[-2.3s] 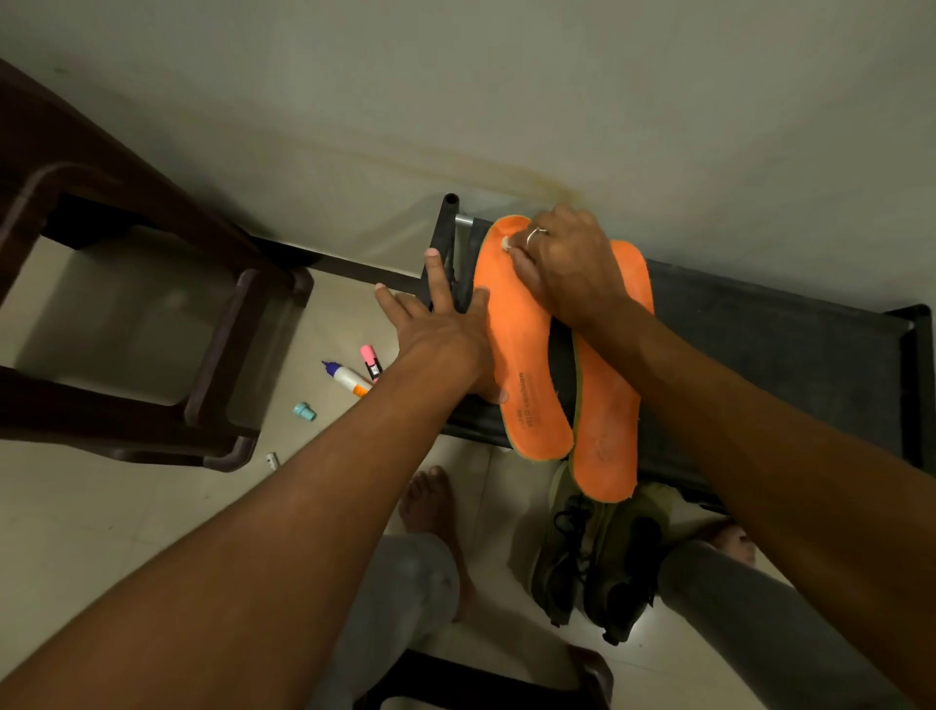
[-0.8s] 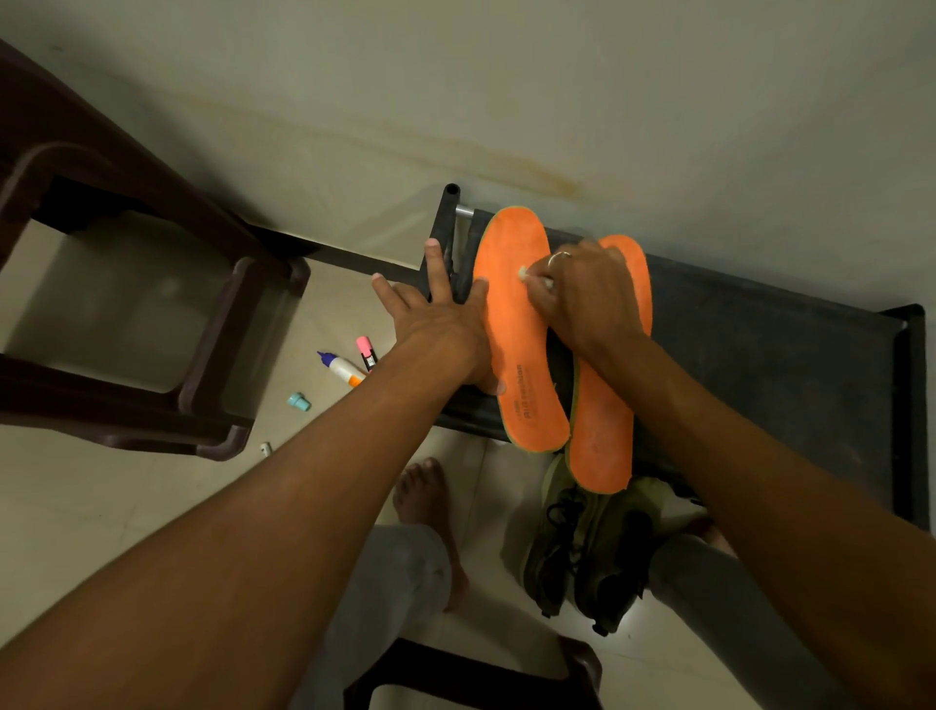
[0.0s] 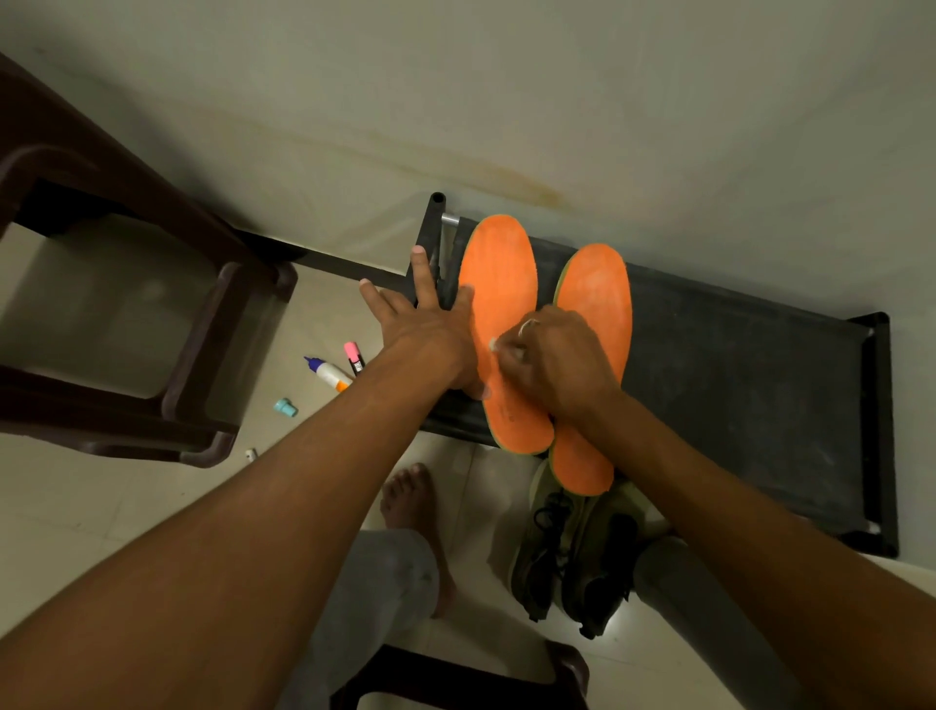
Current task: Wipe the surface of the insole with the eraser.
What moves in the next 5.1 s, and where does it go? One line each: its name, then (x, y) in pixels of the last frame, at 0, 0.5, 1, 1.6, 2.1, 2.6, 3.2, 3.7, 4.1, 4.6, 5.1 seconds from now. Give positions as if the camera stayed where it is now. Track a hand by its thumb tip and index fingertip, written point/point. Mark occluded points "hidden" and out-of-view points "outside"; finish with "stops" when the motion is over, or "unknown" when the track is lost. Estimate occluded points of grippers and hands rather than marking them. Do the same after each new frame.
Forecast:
small white eraser: (496, 344) (498, 351) (493, 385) (502, 386) (514, 369) (589, 383) (584, 393) (580, 419) (594, 420) (582, 424) (595, 402)
left hand: (483, 393)/(464, 276) (484, 393)/(465, 275) (481, 392)/(464, 275) (473, 392)/(468, 270) (459, 370)/(483, 267) (571, 421)/(580, 329) (567, 433)/(574, 326) (561, 455)/(572, 327) stops
right hand: (501, 347)/(506, 368) (504, 346)/(511, 365) (508, 373)/(529, 394) (507, 388)/(500, 383) (515, 372)/(510, 370) (593, 390)/(589, 378) (590, 399)/(584, 392) (591, 412)/(574, 405) (601, 420)/(581, 412) (585, 430)/(565, 414) (588, 407)/(580, 404)

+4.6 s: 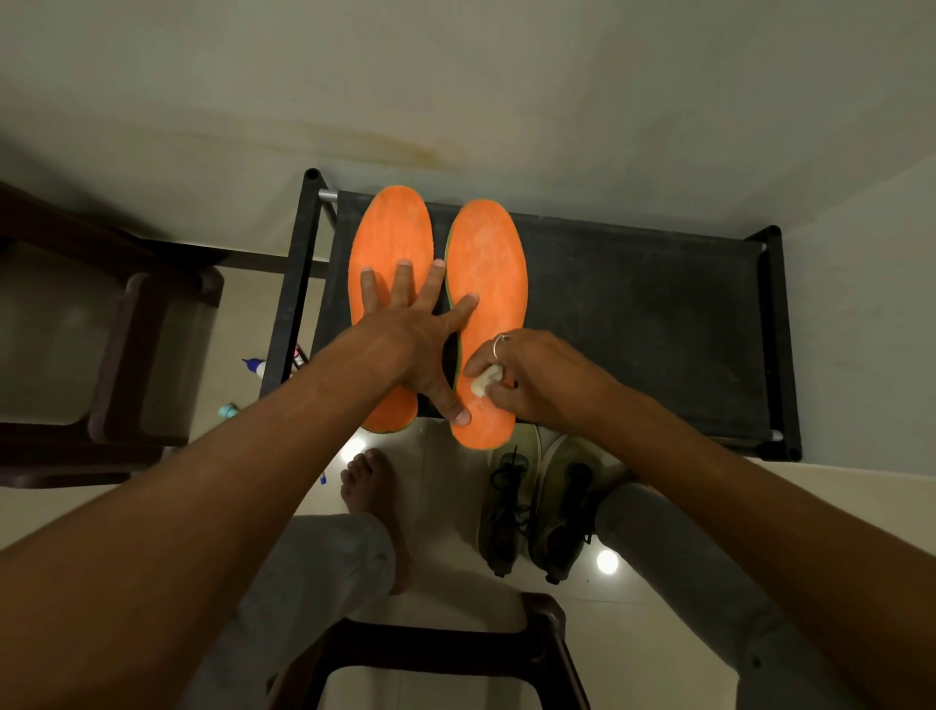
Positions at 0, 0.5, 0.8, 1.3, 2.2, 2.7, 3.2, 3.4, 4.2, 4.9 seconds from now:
small white eraser: (486, 381) (497, 357) (493, 353) (492, 378) (473, 377) (480, 349) (484, 356) (485, 373) (501, 334) (487, 360)
right hand: (487, 386)/(469, 373) (489, 363)/(483, 361) (486, 361)/(482, 367) (485, 384)/(479, 382) (468, 370)/(465, 374) (480, 350)/(486, 355) (486, 349)/(490, 353) (482, 374)/(487, 376) (498, 342)/(508, 347) (487, 352)/(493, 354)

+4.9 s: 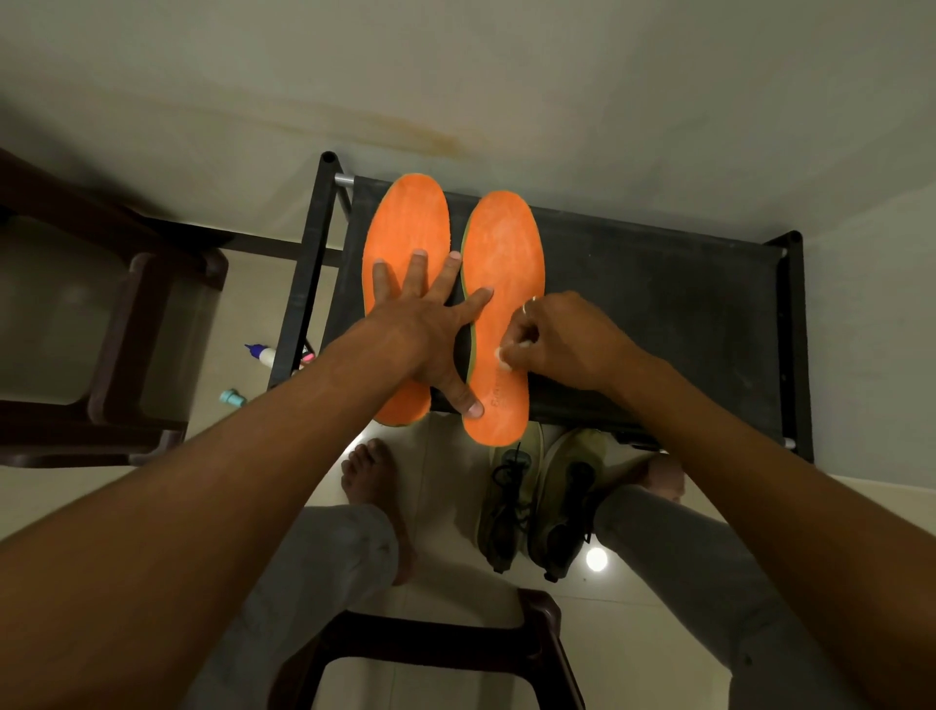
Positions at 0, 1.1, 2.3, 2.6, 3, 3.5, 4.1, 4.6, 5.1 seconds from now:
small white eraser: (502, 357) (488, 323) (507, 340) (510, 336) (506, 330) (486, 353) (502, 383) (491, 400) (496, 388)
right hand: (502, 348)/(508, 351) (486, 322)/(488, 326) (504, 340)/(512, 342) (509, 333)/(513, 334) (498, 332)/(499, 334) (490, 336)/(493, 340) (498, 383)/(497, 385) (486, 396)/(482, 399) (495, 384)/(490, 385)

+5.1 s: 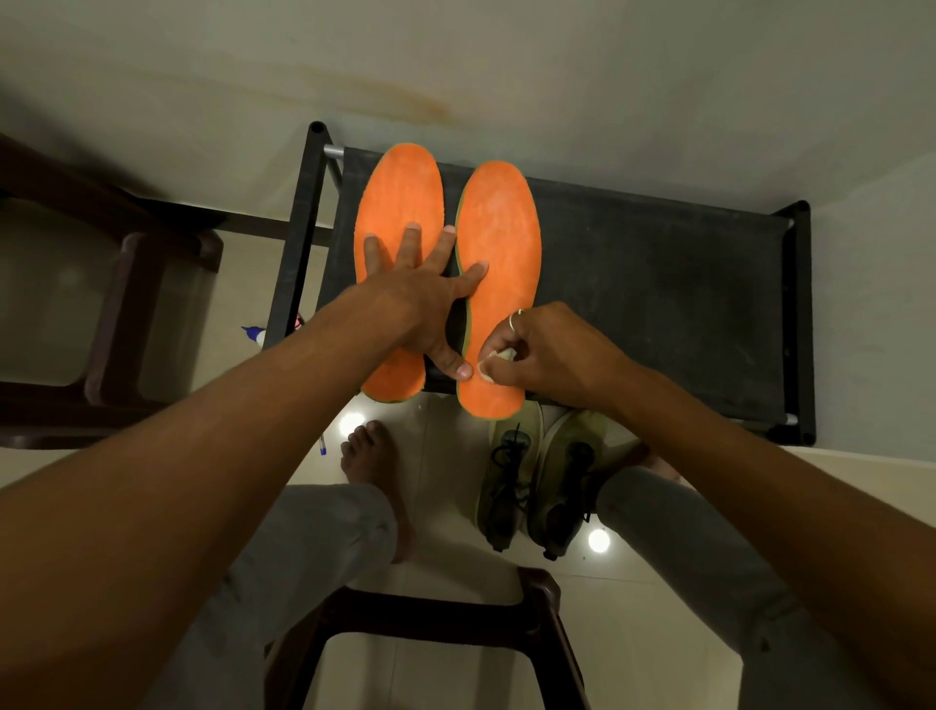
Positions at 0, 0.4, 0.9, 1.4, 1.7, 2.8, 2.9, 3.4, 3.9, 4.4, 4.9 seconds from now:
small white eraser: (491, 365) (505, 349) (505, 323) (488, 290) (477, 295) (475, 251) (477, 236) (473, 222) (474, 223) (499, 216) (470, 211)
left hand: (466, 374)/(483, 258) (466, 374)/(483, 257) (481, 367)/(481, 253) (481, 340)/(463, 221) (481, 341)/(464, 221) (481, 342)/(457, 215) stops
right hand: (490, 361)/(485, 362) (507, 337)/(509, 341) (501, 324)/(497, 316) (487, 282)/(488, 275) (475, 293)/(474, 291) (474, 242)/(478, 242) (474, 236)/(478, 235) (475, 214)/(482, 213) (471, 217)/(480, 214) (495, 215)/(503, 217) (475, 206)/(484, 204)

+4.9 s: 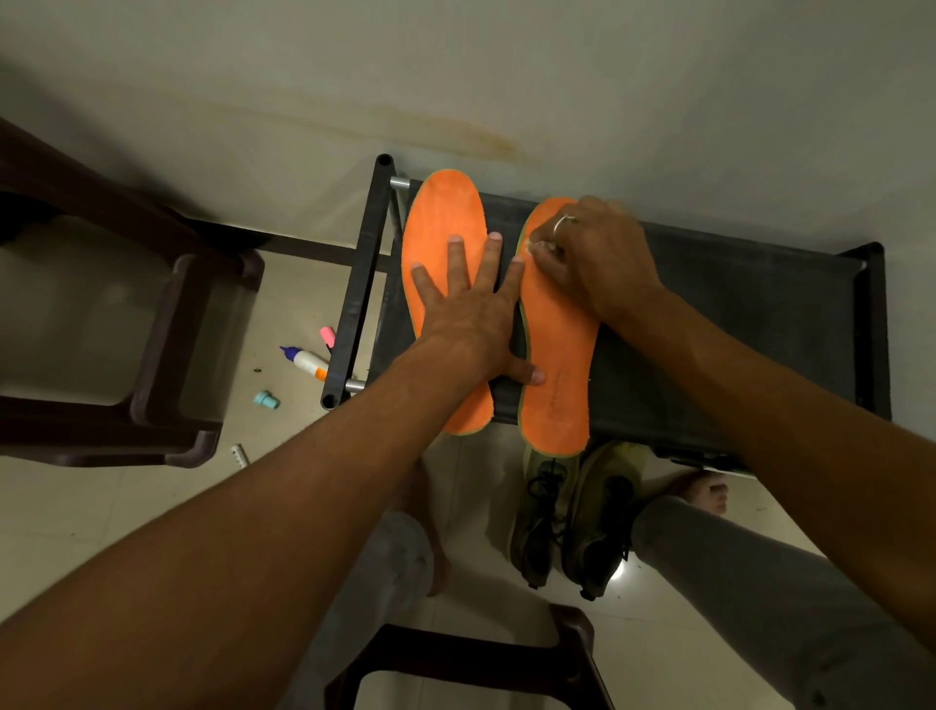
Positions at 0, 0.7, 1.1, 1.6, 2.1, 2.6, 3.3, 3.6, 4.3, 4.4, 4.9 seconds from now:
small white eraser: (532, 246) (544, 229) (557, 224) (573, 251) (533, 258) (522, 246) (542, 253) (568, 252) (559, 331) (565, 309) (579, 308)
right hand: (539, 242)/(545, 238) (548, 223)/(564, 227) (559, 225)/(570, 226) (570, 246)/(578, 249) (545, 241)/(548, 243) (535, 230)/(542, 233) (556, 239)/(567, 248) (568, 247)/(575, 255) (559, 319)/(563, 318) (566, 303)/(571, 301) (567, 317)/(577, 318)

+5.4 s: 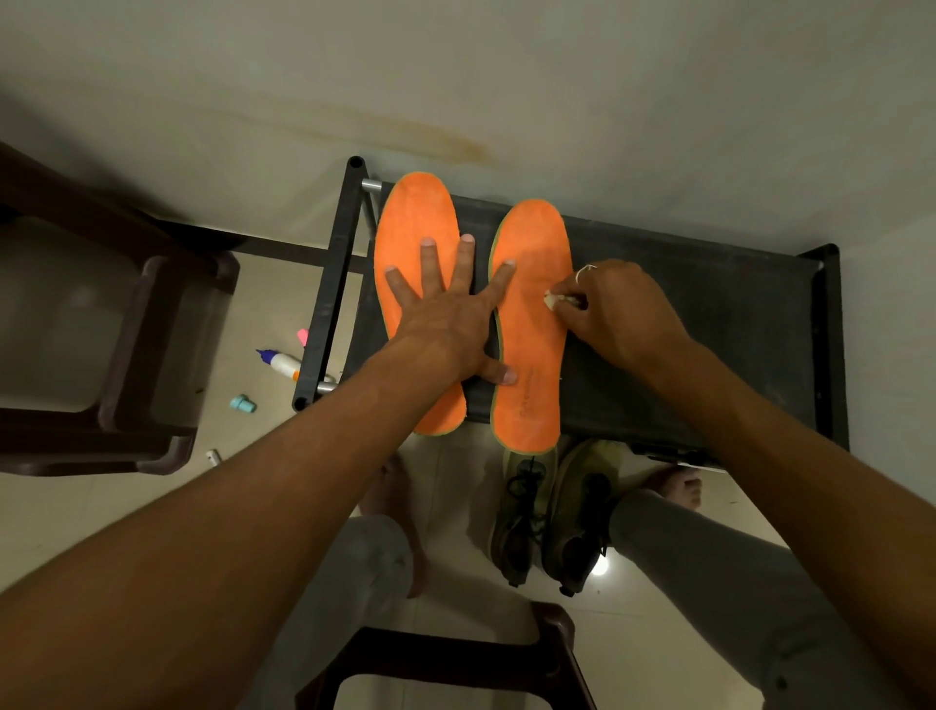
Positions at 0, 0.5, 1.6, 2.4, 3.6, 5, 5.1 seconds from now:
small white eraser: (553, 300) (548, 272) (511, 261) (512, 226) (530, 254) (544, 328) (537, 359)
left hand: (513, 381)/(505, 254) (511, 381)/(504, 257) (512, 381)/(493, 249) (512, 381)/(486, 252) stops
right hand: (550, 295)/(554, 292) (546, 266)/(563, 277) (517, 257)/(523, 266) (522, 223)/(530, 233) (529, 250)/(530, 255) (538, 329)/(549, 331) (533, 358)/(544, 359)

